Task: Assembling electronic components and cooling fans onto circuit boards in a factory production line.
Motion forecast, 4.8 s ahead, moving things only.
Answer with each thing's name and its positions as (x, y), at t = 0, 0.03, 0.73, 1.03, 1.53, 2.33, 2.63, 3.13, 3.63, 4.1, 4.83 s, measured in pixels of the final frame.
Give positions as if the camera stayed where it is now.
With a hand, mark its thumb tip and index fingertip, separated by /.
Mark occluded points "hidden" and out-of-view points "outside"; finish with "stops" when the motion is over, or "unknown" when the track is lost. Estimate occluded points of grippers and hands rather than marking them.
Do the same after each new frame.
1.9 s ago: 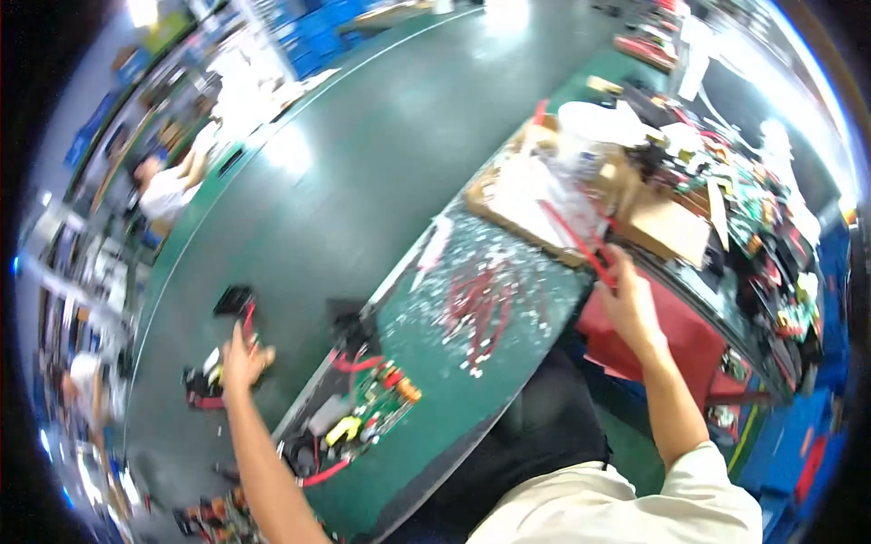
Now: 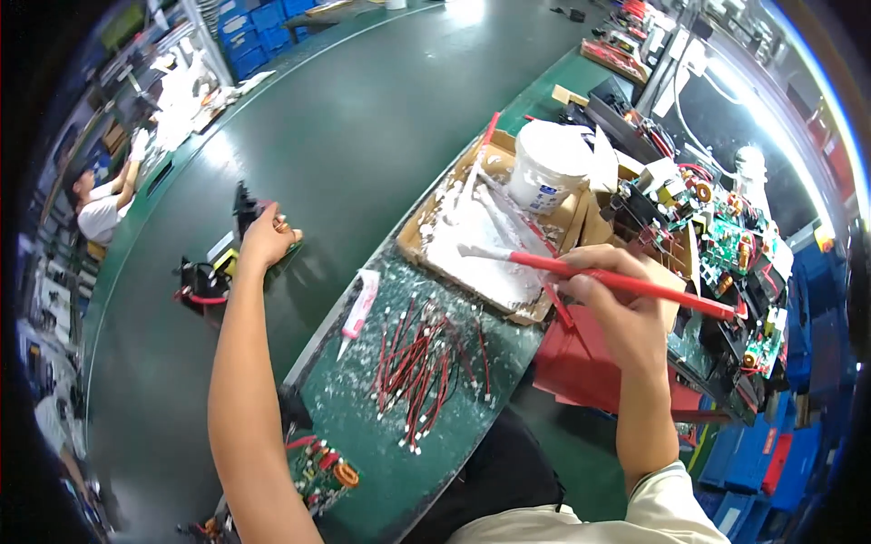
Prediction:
green circuit board assembly with fan and black panel: (314, 476) (314, 476) (314, 476) (312, 476) (311, 478) (315, 469) (314, 467) (317, 465) (308, 474) (283, 464) (273, 228)
green circuit board assembly with fan and black panel: (226, 265) (222, 265) (166, 393) stops
red-handled brush: (606, 279) (602, 278) (411, 509) (417, 525) (392, 539) (384, 527) (396, 535) outside (536, 326) (511, 302) (511, 302)
left hand: (291, 236)/(271, 213) (286, 241)/(265, 217) (296, 473)/(274, 456) (294, 471)/(268, 452) (291, 472)/(262, 448) (292, 469)/(258, 446) (290, 470)/(257, 446) (290, 469)/(258, 444) (302, 497)/(262, 462) (276, 484)/(236, 432) (265, 222)/(239, 183)
right hand: (571, 282)/(564, 266) (579, 281)/(573, 262) (377, 504)/(372, 501) (376, 512)/(369, 511) (358, 516)/(351, 518) (371, 502)/(350, 499) (372, 517)/(355, 517) (356, 521)/(333, 531) (529, 306)/(511, 286) (464, 396)/(427, 388) (402, 513)/(370, 505)

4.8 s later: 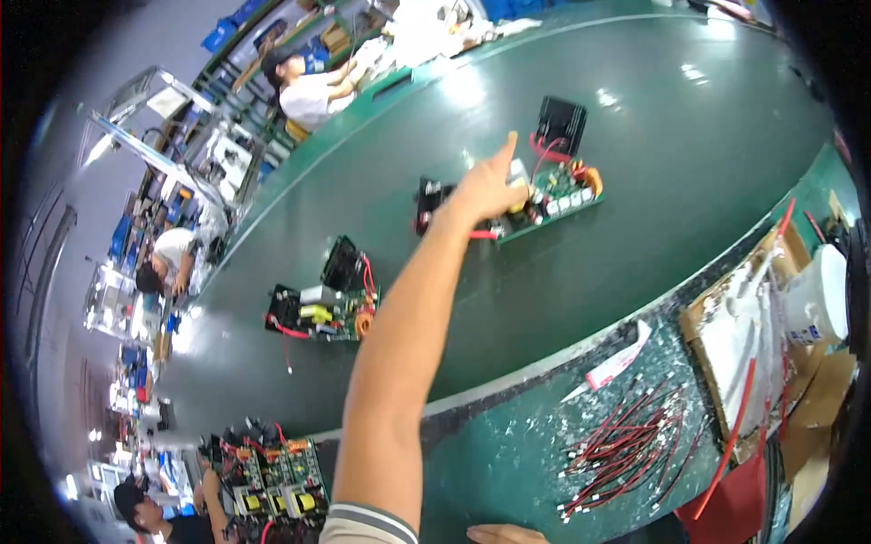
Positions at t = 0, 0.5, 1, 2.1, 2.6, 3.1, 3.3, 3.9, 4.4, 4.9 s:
green circuit board assembly with fan and black panel: (527, 199) (315, 371) stops
green circuit board assembly with fan and black panel: (321, 314) (306, 320) (168, 448) (432, 483) (432, 483) (425, 487) (433, 484) stops
left hand: (527, 192)/(505, 134) (282, 316)/(272, 308) (165, 324)/(159, 313) (292, 355)/(301, 333) (358, 434)/(357, 419) (396, 456)/(397, 447) (412, 450)/(412, 444) (405, 448)/(405, 438) (400, 440)/(411, 431) (423, 488)/(419, 434)
right hand: outside/(475, 535) (490, 543)/(478, 534) (527, 522)/(513, 513) (344, 535)/(335, 498) outside (457, 437)/(458, 421) (454, 427)/(449, 419) (458, 431)/(453, 425) (449, 435)/(454, 436) (451, 438)/(453, 433)

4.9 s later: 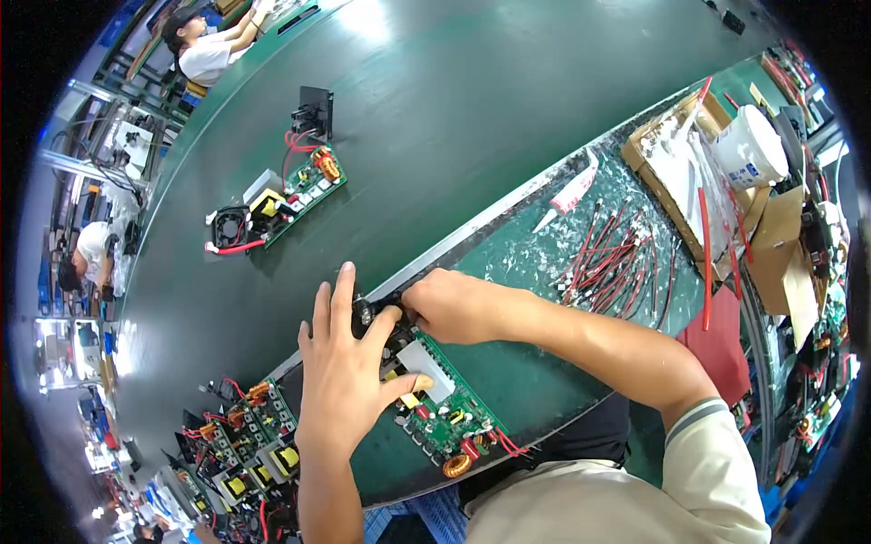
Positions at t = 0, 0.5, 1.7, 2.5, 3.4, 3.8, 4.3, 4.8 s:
white and pink glue tube: (572, 192) (572, 192) (572, 192) (572, 192) (567, 181) (518, 248) (462, 319) (461, 323)
left hand: (413, 383)/(391, 316) (415, 380)/(387, 329) (403, 380)/(379, 324) (397, 372)/(374, 318) (431, 354)/(405, 306) (440, 360)/(401, 309) (439, 375)/(390, 329) (438, 376)/(389, 328)
right hand: (423, 320)/(423, 316) (415, 322)/(411, 322) (410, 324)/(405, 319) (401, 316)/(396, 307) (573, 160)/(575, 150) (533, 222)/(509, 224) (466, 309)/(453, 303) (467, 315)/(451, 304)

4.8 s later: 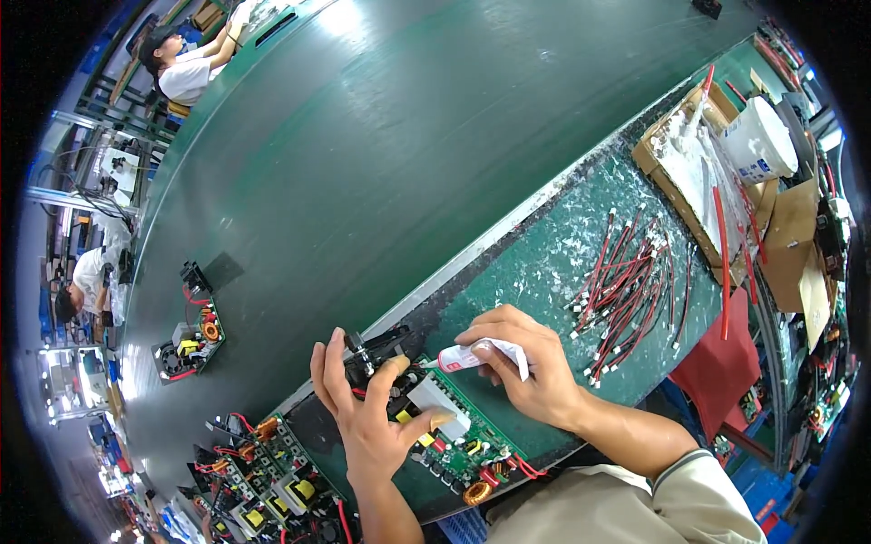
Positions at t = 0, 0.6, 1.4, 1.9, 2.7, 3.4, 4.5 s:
green circuit board assembly with fan and black panel: (429, 415) (432, 414) (427, 410) (460, 407) (399, 445) (391, 514) (391, 514)
white and pink glue tube: (472, 356) (475, 357) (569, 202) stops
left hand: (452, 410)/(396, 365) (455, 409)/(400, 364) (365, 337)/(343, 303) (363, 379)/(358, 365) (337, 462)/(302, 445) (169, 475)/(163, 449) (302, 412)/(281, 413)
right hand: (479, 348)/(461, 339) (482, 351)/(464, 341) (536, 487)/(535, 469) (568, 451)/(575, 439) (552, 389)/(533, 381) (429, 529)/(405, 521) (612, 285)/(584, 270)

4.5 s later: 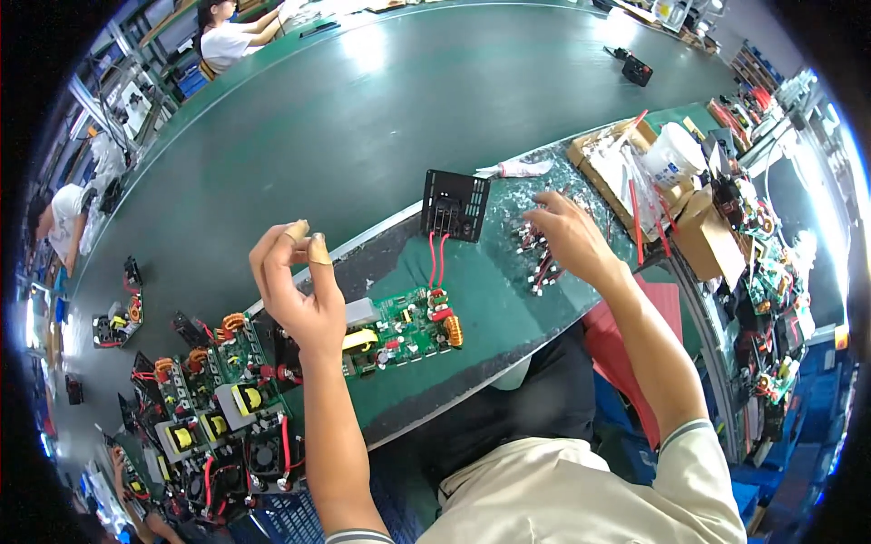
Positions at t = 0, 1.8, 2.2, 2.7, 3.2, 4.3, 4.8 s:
thin red and black wire with white connectors: hidden (471, 235) (425, 253) (424, 266) (430, 269) (414, 326) (414, 327)
left hand: (314, 238)/(302, 225) (462, 238)/(457, 213) (394, 240)/(389, 228) (361, 269)/(357, 261) (396, 367)/(380, 324) (415, 377)/(388, 330) (410, 371)/(387, 328)
right hand: (551, 228)/(531, 215) (491, 253)/(489, 227) (442, 321)/(437, 304) (422, 272)/(413, 251) (415, 277)/(412, 268) (397, 324)/(389, 315) (397, 328)/(389, 318)

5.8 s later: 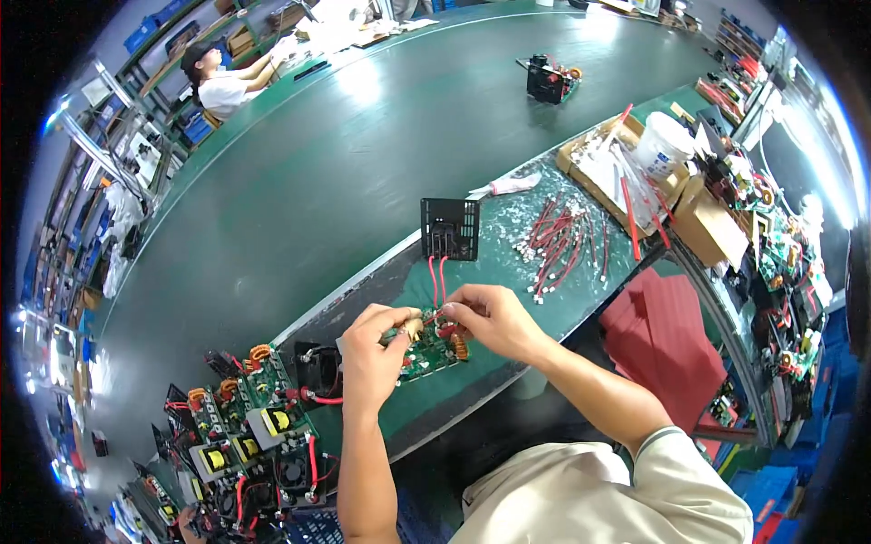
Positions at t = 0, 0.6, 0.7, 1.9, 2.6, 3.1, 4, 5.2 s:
thin red and black wire with white connectors: (426, 317) (405, 296) (424, 296) (435, 308) (438, 310) (436, 307) (433, 300) (437, 299)
left hand: (416, 328)/(416, 308) (422, 297)/(418, 282) (435, 298)/(433, 285) (428, 313)/(436, 294) (438, 317)/(438, 308) (435, 312)/(440, 288) (432, 311)/(431, 293) (434, 310)/(435, 294)
right hand: (447, 307)/(450, 314) (459, 197)/(477, 174) (460, 222)/(471, 206) (464, 299)/(459, 277) (468, 323)/(466, 284) (465, 308)/(487, 315) (452, 275)/(456, 255) (461, 298)/(455, 277)

